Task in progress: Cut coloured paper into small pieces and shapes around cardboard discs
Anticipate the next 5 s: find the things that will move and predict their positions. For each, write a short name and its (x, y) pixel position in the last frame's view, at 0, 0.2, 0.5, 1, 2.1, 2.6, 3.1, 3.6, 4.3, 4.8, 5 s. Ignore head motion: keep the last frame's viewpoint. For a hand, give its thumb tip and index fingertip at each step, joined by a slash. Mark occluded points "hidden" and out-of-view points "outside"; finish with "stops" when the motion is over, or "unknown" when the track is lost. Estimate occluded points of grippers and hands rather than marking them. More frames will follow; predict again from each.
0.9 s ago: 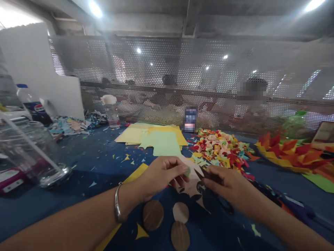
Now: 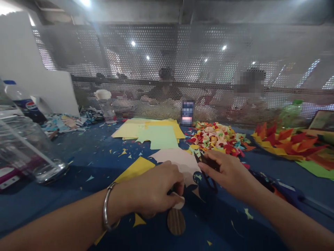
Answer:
pink paper circle: (178, 203) (180, 186) (182, 164) (188, 172) (189, 168) (190, 166) (188, 171) (189, 172) (190, 172) (187, 172) (186, 169)
left hand: (183, 201)/(182, 198) (184, 173)/(185, 163) (186, 162)/(181, 158) (194, 167)/(190, 170) (193, 169)/(188, 171) (193, 166)/(188, 170) (189, 177)/(188, 181) (186, 178)/(182, 181) (191, 173)/(185, 183) (190, 177)/(192, 173) (188, 165)/(184, 168)
right hand: (201, 163)/(209, 170) (200, 164)/(209, 172) (201, 164)/(198, 161) (195, 171)/(194, 178) (194, 170)/(194, 169) (194, 169)/(199, 179) (191, 172)/(198, 182) (190, 174)/(196, 184) (192, 171)/(200, 183) (192, 172)/(199, 181) (196, 169)/(195, 174)

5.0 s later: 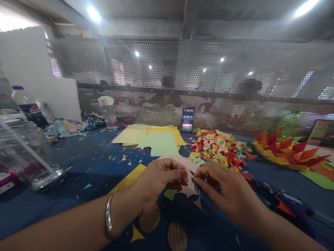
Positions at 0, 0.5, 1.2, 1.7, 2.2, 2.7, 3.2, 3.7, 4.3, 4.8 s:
small green paper piece: (170, 195) (170, 195) hidden hidden hidden hidden hidden (174, 194) (189, 175) (191, 173)
left hand: (190, 173)/(186, 176) (194, 177)/(185, 176) (199, 183)/(195, 175) (196, 182)/(195, 178) (194, 182)/(194, 180) (195, 189)/(194, 183) (196, 186)/(194, 198) (173, 196)/(181, 185) (183, 183)/(186, 182) (191, 175)/(185, 169)

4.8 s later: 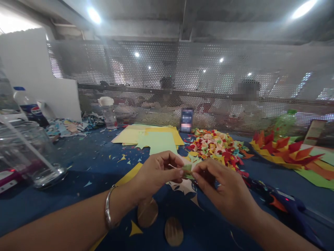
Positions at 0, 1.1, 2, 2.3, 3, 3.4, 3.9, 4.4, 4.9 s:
left hand: (187, 172)/(182, 167) (187, 170)/(179, 164) (182, 170)/(180, 166) (183, 170)/(181, 167) (184, 178)/(190, 176) (184, 176)/(186, 179) (184, 174)/(180, 173) (189, 177)/(182, 168) (194, 183)/(186, 172)
right hand: (196, 173)/(196, 178) (195, 176)/(193, 180) (194, 174)/(194, 177) (192, 175)/(192, 180) (193, 174)/(196, 183) (191, 175)/(192, 182) (191, 175)/(192, 183) (192, 174)/(194, 183) (194, 175)/(198, 186)

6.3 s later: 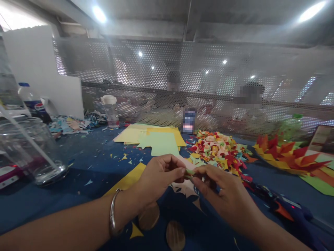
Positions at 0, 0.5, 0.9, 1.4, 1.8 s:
left hand: (190, 171)/(187, 171) (188, 170)/(187, 170) (196, 179)/(184, 164) (191, 179)/(182, 164) (190, 177)/(189, 169)
right hand: (195, 179)/(193, 179) (194, 177)/(193, 182) (197, 178)/(198, 185) (195, 178)/(194, 186) (198, 171)/(200, 185)

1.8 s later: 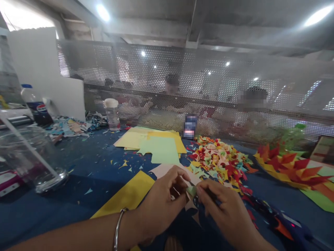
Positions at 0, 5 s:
small green paper piece: (192, 191) (201, 198)
left hand: (191, 194)/(190, 184) (193, 203)/(196, 202)

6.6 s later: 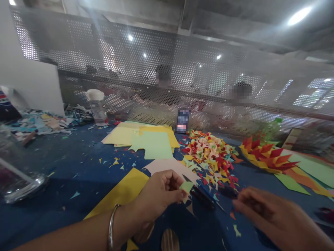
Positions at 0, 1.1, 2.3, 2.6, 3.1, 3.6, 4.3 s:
left hand: (192, 196)/(184, 188) (189, 195)/(183, 188) (185, 190)/(184, 188) (186, 193)/(184, 190) (186, 181)/(182, 187) (188, 180)/(186, 190) (189, 182)/(187, 185)

